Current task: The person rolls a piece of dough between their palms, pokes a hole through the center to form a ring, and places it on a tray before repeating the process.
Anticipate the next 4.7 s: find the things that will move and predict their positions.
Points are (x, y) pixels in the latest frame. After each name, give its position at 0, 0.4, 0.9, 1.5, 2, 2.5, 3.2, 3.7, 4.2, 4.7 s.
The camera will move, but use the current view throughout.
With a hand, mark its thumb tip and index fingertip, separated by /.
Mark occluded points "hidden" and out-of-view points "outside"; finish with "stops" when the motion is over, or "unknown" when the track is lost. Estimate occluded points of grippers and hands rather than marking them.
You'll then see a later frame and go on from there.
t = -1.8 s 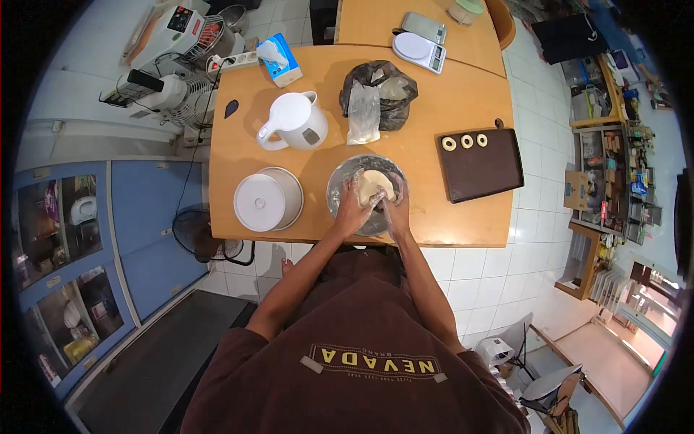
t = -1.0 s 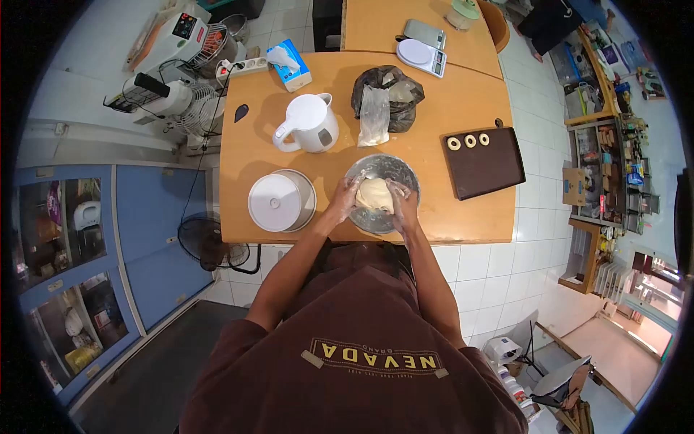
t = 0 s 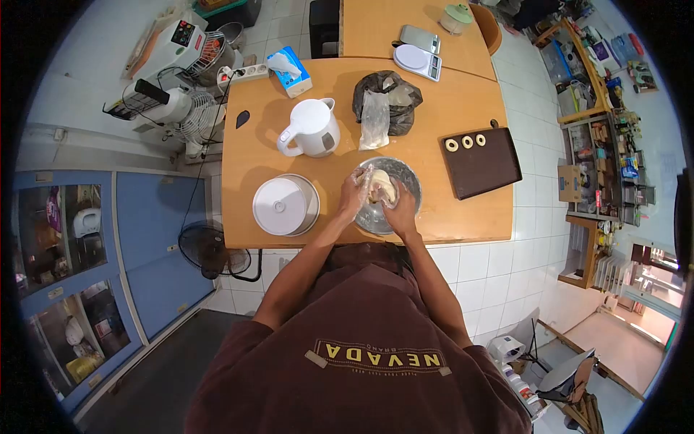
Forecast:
large lump of dough: (382, 187) (376, 192) (381, 187) (383, 188) (392, 186) (394, 185) (392, 196) (397, 185) (400, 193) (398, 184)
left hand: (372, 169)/(371, 173) (367, 173)/(375, 177) (377, 184)/(372, 176) (368, 173)/(385, 177) (393, 182)/(389, 175) (377, 169)/(388, 173) (371, 175)/(380, 182) (392, 182)/(385, 176) (388, 178)/(391, 182) (386, 174)/(388, 179)
right hand: (379, 193)/(391, 178) (390, 188)/(391, 186) (383, 191)/(394, 180) (401, 182)/(394, 175) (395, 189)/(400, 180) (408, 177)/(404, 172) (397, 191)/(397, 179) (401, 186)/(405, 175) (407, 181)/(407, 176) (411, 174)/(411, 172)

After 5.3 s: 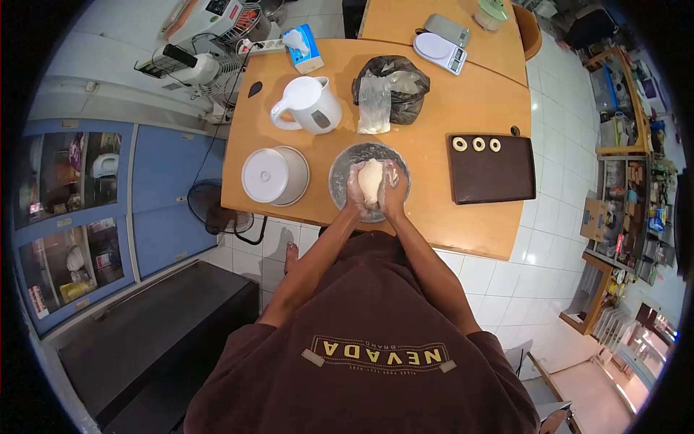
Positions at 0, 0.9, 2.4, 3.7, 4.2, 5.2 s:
left hand: (359, 164)/(377, 162) (360, 165)/(361, 165) (355, 163)/(366, 167) (365, 166)/(380, 169) (357, 164)/(373, 164) (358, 155)/(385, 162)
right hand: (384, 163)/(382, 162) (382, 167)/(381, 161) (393, 155)/(386, 160) (386, 163)/(373, 164) (402, 159)/(394, 158) (391, 151)/(382, 161)

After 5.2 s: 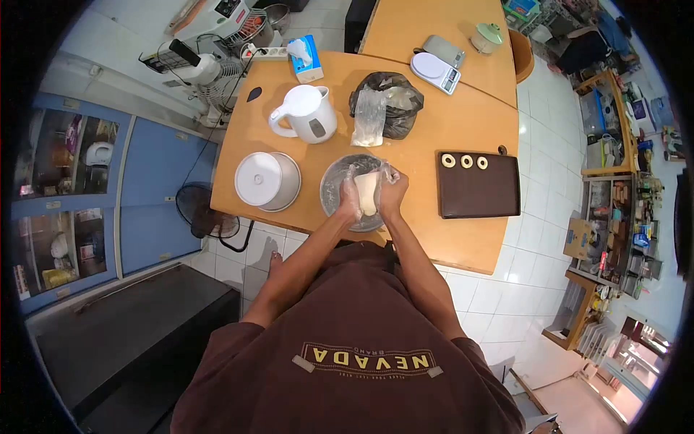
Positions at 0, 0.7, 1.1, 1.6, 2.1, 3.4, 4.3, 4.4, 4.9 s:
left hand: (351, 164)/(376, 172) (352, 168)/(360, 171) (350, 170)/(364, 173) (380, 208)/(370, 165) (377, 213)/(375, 182) (381, 207)/(376, 179) (370, 210)/(371, 182) (370, 214)/(370, 186) (371, 207)/(371, 189)
right hand: (384, 161)/(374, 171) (360, 196)/(380, 184) (368, 194)/(374, 183) (379, 189)/(381, 180) (394, 189)/(405, 182) (391, 171)/(392, 183) (376, 197)/(382, 184) (375, 200)/(384, 185) (380, 190)/(380, 189)

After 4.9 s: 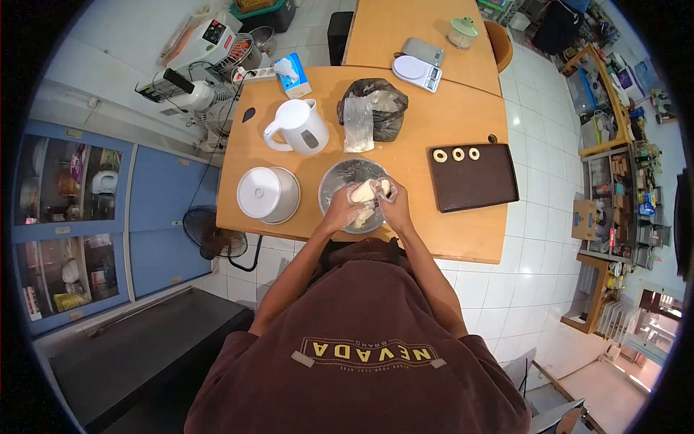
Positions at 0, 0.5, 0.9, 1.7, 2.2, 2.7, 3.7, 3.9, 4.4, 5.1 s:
large lump of dough: (363, 199) (368, 202) (343, 197) (345, 175) (320, 177) stops
small dough ball: (385, 187) (401, 179) (409, 182) (405, 218) (391, 210) (358, 184) (337, 186) (321, 193) (306, 190) (283, 183)
left hand: (366, 206)/(364, 189) (375, 203)/(369, 196) (339, 188)/(346, 192) (368, 192)/(353, 186) (358, 191)/(353, 185) (354, 184)/(360, 179) (308, 145)/(349, 124) (286, 169)/(333, 117) (236, 210)/(306, 101) (184, 179)/(270, 73)
right hand: (373, 188)/(373, 187) (393, 175)/(390, 177) (404, 174)/(396, 179) (397, 211)/(392, 211) (381, 204)/(380, 202) (356, 194)/(364, 173) (331, 172)/(352, 125) (336, 186)/(336, 108) (375, 160)/(363, 90) (335, 212)/(348, 97)

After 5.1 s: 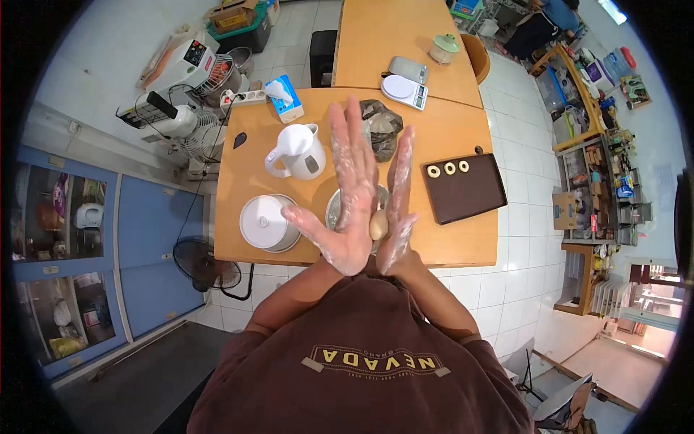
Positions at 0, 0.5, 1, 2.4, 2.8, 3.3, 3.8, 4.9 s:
small dough ball: (378, 225) (383, 222) (386, 220) (381, 234) (370, 235) (366, 236) (363, 234) (376, 235)
left hand: (264, 225)/(336, 106) (285, 226)/(349, 111) (301, 239)/(358, 124) (315, 271)/(362, 132) (300, 263)/(340, 125) (321, 247)/(337, 126) (286, 239)/(330, 123) (347, 222)/(357, 133)

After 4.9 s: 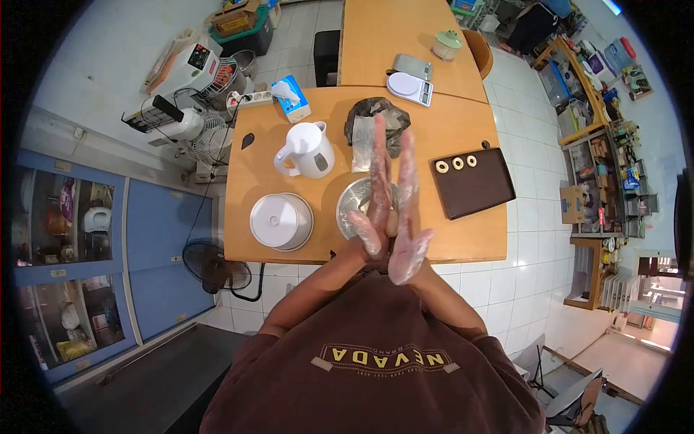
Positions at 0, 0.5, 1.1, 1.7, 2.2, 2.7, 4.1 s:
small dough ball: (391, 222) (388, 224) (375, 210) (386, 224) (405, 223) (424, 222) (506, 199)
left hand: (363, 208)/(368, 124) (334, 198)/(377, 129) (329, 160)/(385, 132) (342, 181)/(385, 132) (328, 185)/(371, 127) (401, 234)/(409, 150) (499, 197)/(496, 180)
right hand: (409, 238)/(403, 149) (413, 242)/(385, 154) (473, 210)/(435, 128) (407, 252)/(386, 160) (402, 265)/(386, 171) (438, 223)/(421, 137) (503, 207)/(512, 190)

